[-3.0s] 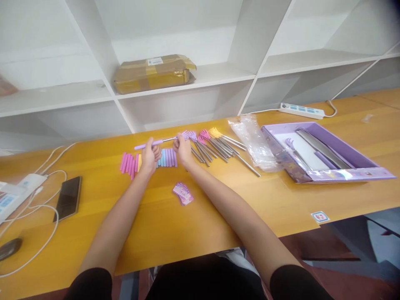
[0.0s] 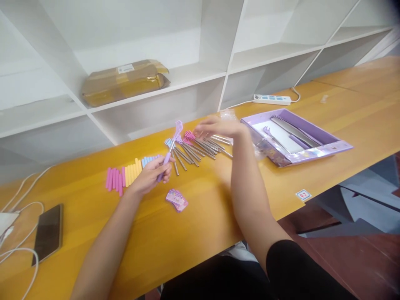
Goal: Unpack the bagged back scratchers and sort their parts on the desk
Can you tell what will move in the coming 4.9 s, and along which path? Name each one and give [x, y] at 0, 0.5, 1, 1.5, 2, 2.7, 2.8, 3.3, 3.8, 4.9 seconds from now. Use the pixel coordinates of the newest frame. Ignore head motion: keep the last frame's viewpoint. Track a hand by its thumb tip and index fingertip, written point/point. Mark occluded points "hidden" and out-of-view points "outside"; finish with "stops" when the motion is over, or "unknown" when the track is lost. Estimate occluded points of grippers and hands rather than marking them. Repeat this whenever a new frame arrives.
purple telescopic back scratcher: [170, 150] [168, 149] [164, 149] [149, 141] [142, 141] [160, 146] [160, 147] [161, 146] [161, 146] [139, 145]
clear plastic bag: hidden hidden [228, 121] [132, 131] [127, 134] [99, 145] [99, 144] [103, 145] [109, 144] [100, 146]
left hand: [169, 166]/[172, 162] [168, 163]/[170, 162] [166, 159]/[170, 159] [165, 156]/[162, 157] [161, 155]/[159, 157] [100, 140]/[102, 145] [102, 141]/[104, 145] [110, 141]/[113, 145] [121, 144]/[123, 148] [106, 140]/[118, 140]

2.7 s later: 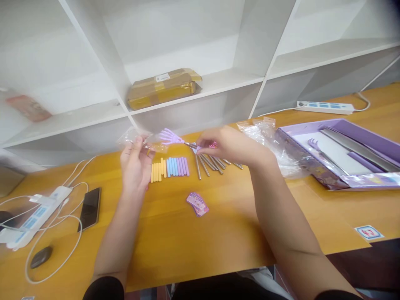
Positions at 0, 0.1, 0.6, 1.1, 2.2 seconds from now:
purple telescopic back scratcher: [189, 147] [189, 147] [190, 147] [190, 147] [171, 144]
left hand: [142, 136]/[142, 140] [144, 137]/[143, 140] [149, 138]/[150, 141] [157, 141]/[157, 145] [147, 136]/[154, 137]

